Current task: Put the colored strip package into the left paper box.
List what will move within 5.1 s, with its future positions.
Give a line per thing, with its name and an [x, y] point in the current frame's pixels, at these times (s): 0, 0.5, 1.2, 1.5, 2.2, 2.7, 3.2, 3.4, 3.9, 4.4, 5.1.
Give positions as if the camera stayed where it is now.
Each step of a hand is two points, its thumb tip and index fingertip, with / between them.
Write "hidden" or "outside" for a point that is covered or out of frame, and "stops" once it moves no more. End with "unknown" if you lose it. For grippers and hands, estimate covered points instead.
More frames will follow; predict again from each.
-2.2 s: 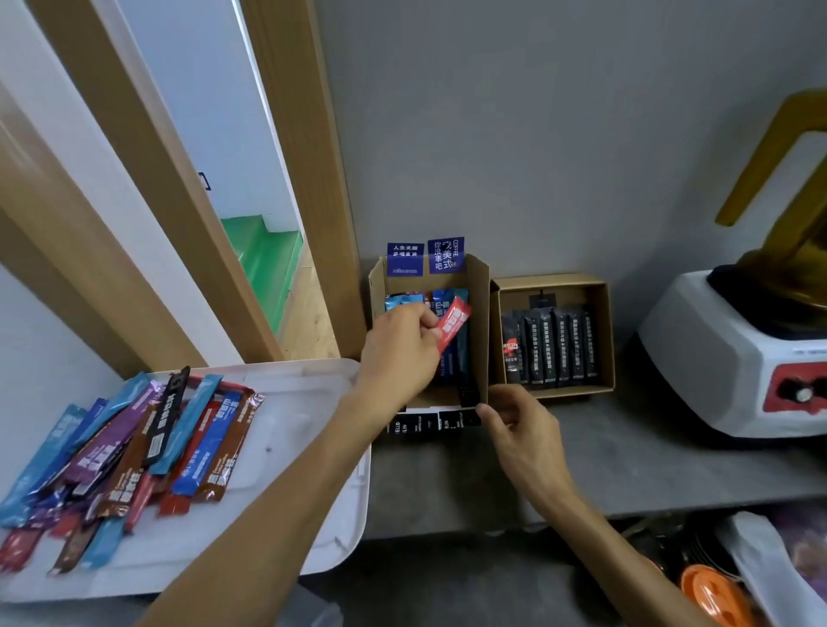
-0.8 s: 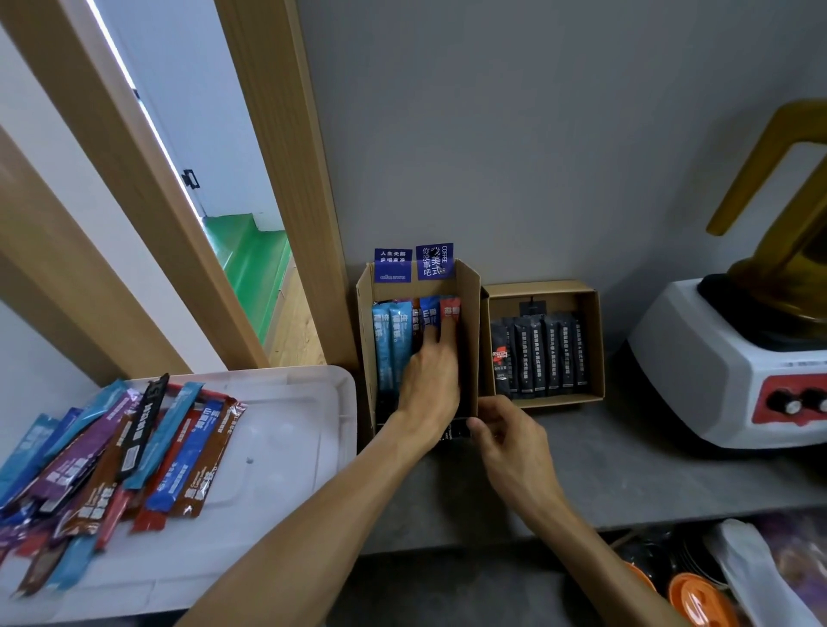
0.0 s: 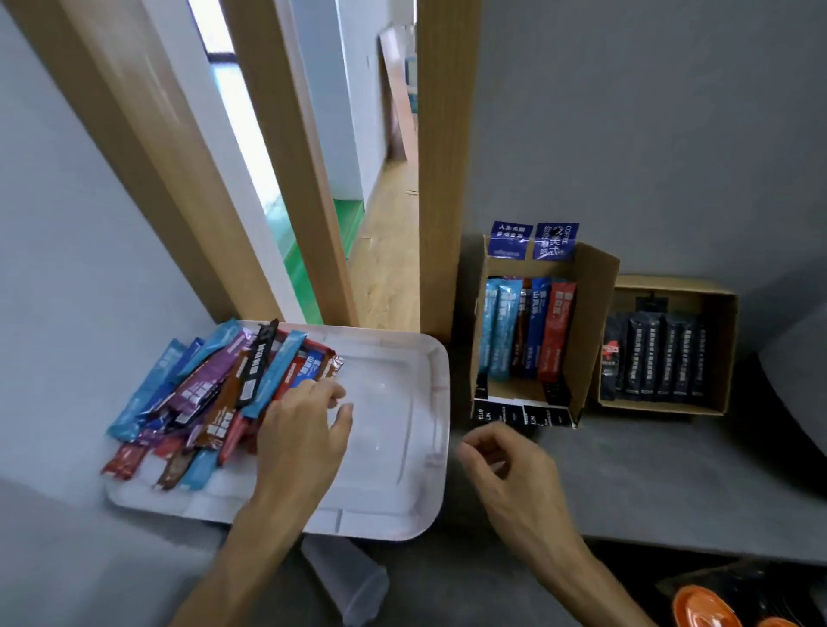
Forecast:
brown stick packet: [328, 372] [298, 402] [313, 434] [403, 409] [533, 320] [523, 318] stops
dark blue stick packet: [306, 370] [306, 370] [306, 370] [306, 370] [306, 370] [306, 370] [306, 370] [306, 370] [306, 370] [301, 410] [499, 414]
left hand: [354, 405]/[343, 392] [313, 428]/[291, 418] [290, 402]/[285, 389] [380, 353]/[387, 338] [489, 365]/[485, 333] [487, 366]/[478, 329] [486, 365]/[478, 327] [483, 368]/[473, 329] [303, 413]/[280, 398] [277, 428]/[276, 426] [492, 405]/[498, 391]
right hand: [458, 449]/[458, 452] [341, 391]/[346, 373] [365, 444]/[360, 435] [426, 435]/[420, 434] [518, 353]/[543, 329] [512, 351]/[532, 336] [511, 351]/[524, 339] [507, 353]/[520, 348] [371, 416]/[371, 408] [341, 392]/[346, 392] [517, 418]/[505, 415]

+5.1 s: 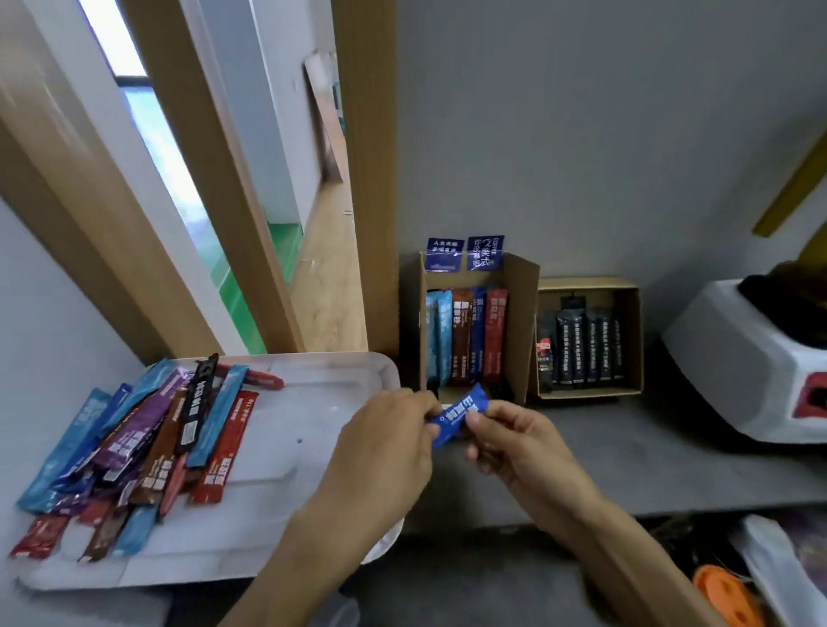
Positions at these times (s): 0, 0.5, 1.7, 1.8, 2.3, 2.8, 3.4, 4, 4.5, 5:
dark blue stick packet: [450, 419] [500, 324] [478, 313] [477, 313] [478, 312] [476, 338] stops
light blue stick packet: [217, 415] [217, 415] [217, 415] [217, 415] [217, 415] [217, 415] [216, 409] [218, 421] [346, 403] [467, 367]
left hand: [442, 411]/[447, 397] [496, 335]/[486, 325] [477, 371]/[481, 319] [477, 376]/[482, 321] [476, 371]/[484, 320] [365, 391]/[359, 379] [220, 448]/[197, 441] [124, 401]/[145, 396] [314, 338]/[320, 330] [436, 297]/[457, 294]
right hand: [467, 421]/[455, 420] [518, 399]/[518, 390] [520, 403]/[513, 394] [520, 403]/[513, 394] [519, 402]/[517, 393] [463, 422]/[464, 419] [250, 413]/[251, 420] [256, 442]/[258, 445] [358, 440]/[350, 441] [479, 394]/[455, 396]

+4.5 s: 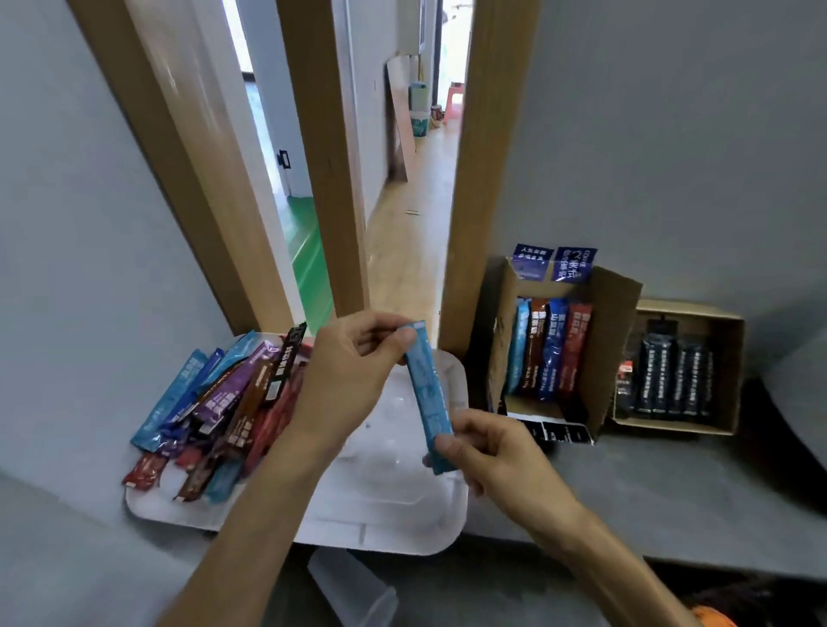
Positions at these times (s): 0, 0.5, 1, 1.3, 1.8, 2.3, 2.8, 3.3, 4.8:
light blue stick packet: [430, 397] [553, 379] [541, 354] [594, 321] [519, 344] [513, 347] [513, 346] [521, 337] [521, 337]
black stick packet: [283, 367] [283, 367] [283, 367] [283, 367] [283, 367] [283, 367] [283, 367] [288, 354] [525, 435]
left hand: [410, 330]/[416, 322] [533, 305]/[556, 304] [555, 294]/[566, 281] [533, 341]/[536, 329] [522, 382]/[486, 350] [501, 386]/[493, 361] [511, 385]/[492, 357] [311, 373]/[308, 371] [513, 479]/[499, 455]
right hand: [437, 434]/[429, 434] [565, 408]/[537, 406] [543, 399]/[540, 396] [657, 304]/[658, 298] [529, 309]/[516, 285] [517, 322]/[508, 292] [519, 322]/[519, 287] [460, 363]/[456, 356] [542, 393]/[537, 362]

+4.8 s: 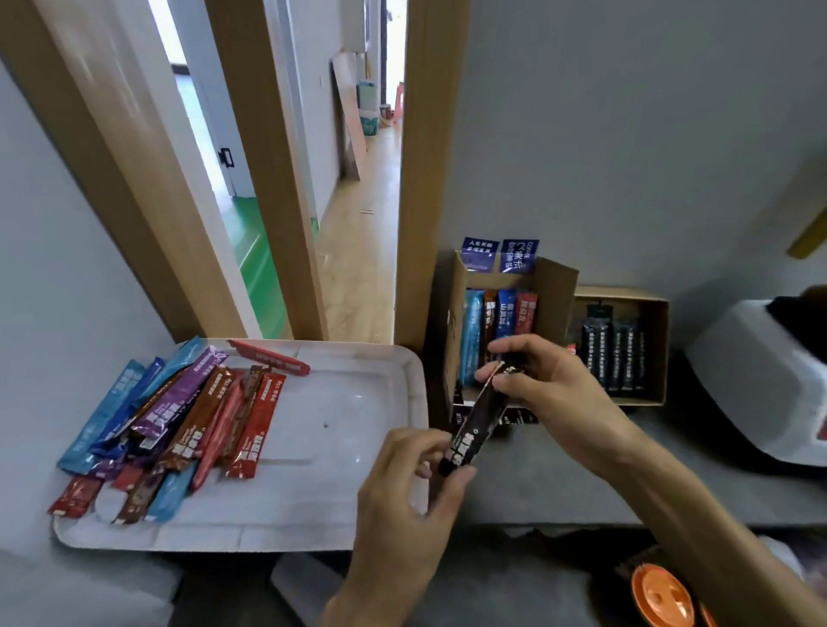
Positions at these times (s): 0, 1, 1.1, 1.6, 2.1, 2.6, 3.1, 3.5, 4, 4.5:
black stick packet: [478, 419] [493, 372] [489, 372] [484, 331] [478, 329] [479, 322] [481, 323] [478, 336] stops
dark red stick packet: [255, 425] [255, 425] [255, 425] [255, 425] [255, 425] [255, 425] [255, 425] [255, 425] [255, 425] [295, 441]
left hand: [468, 462]/[454, 440] [478, 335]/[481, 314] [485, 342]/[487, 323] [471, 357]/[448, 333] [459, 380]/[446, 348] [461, 382]/[447, 350] [469, 391]/[434, 350] [298, 418]/[295, 416] [273, 451]/[230, 441] [267, 447]/[270, 429]
right hand: [492, 378]/[486, 349] [501, 406]/[498, 391] [497, 395]/[493, 387] [488, 354]/[491, 336] [480, 345]/[486, 335] [469, 337]/[474, 332] [473, 345]/[478, 342] [397, 390]/[399, 390] [317, 414]/[312, 411] [327, 437]/[320, 428]

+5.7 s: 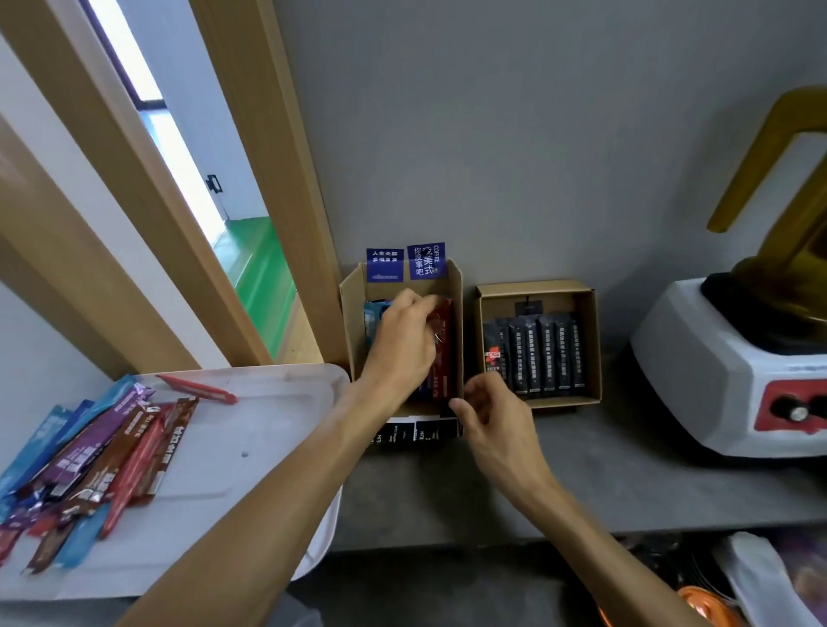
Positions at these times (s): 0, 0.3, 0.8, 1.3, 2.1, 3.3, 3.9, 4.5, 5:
coral red stick packet: [198, 388] [198, 388] [198, 388] [198, 388] [206, 353] [378, 357] [399, 363] [409, 347] [410, 345]
left hand: [433, 320]/[447, 302] [431, 366]/[436, 303] [435, 361]/[434, 292] [338, 411]/[341, 405] [211, 350]/[211, 351] [377, 304]/[389, 286] [392, 297]/[391, 298] [408, 290]/[408, 279] [413, 297]/[413, 283]
right hand: [455, 398]/[464, 395] [454, 398]/[464, 395] [455, 400]/[465, 397] [450, 403]/[455, 405] [314, 471]/[313, 467] [389, 418]/[399, 396] [415, 404]/[408, 401] [412, 379]/[419, 370] [406, 398]/[411, 367]

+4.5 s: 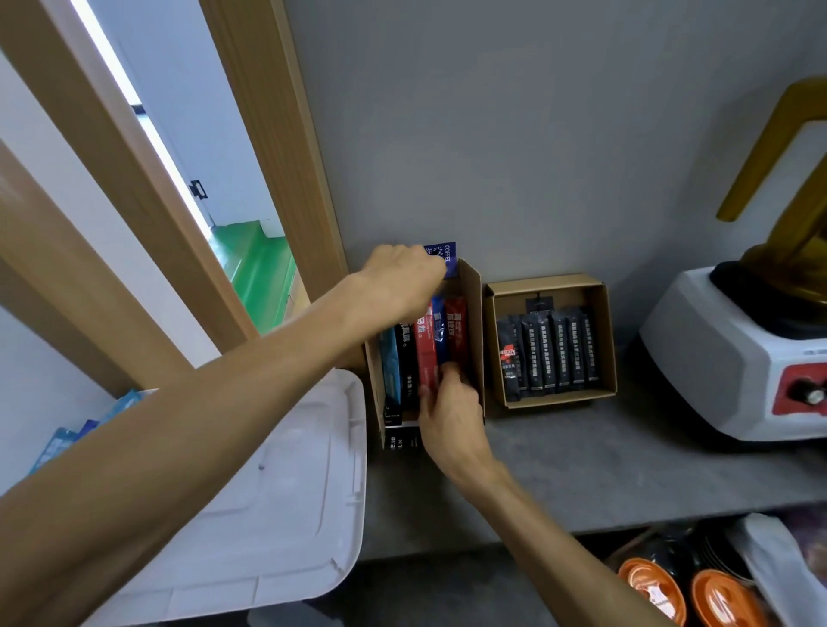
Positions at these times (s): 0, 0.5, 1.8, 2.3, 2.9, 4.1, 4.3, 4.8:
brown stick packet: [173, 469] [173, 469] [173, 469] [184, 463] [237, 456] [448, 341] [448, 341] [449, 334]
left hand: [423, 292]/[422, 281] [426, 298]/[426, 284] [131, 470]/[117, 485] [170, 511]/[157, 497] [170, 493]/[179, 497] [449, 358]/[441, 322] [447, 358]/[435, 316] [434, 388]/[445, 321]
right hand: [430, 381]/[436, 372] [424, 400]/[426, 369] [232, 475]/[234, 472] [222, 467]/[222, 468] [273, 417]/[266, 428] [482, 412]/[479, 393] stops

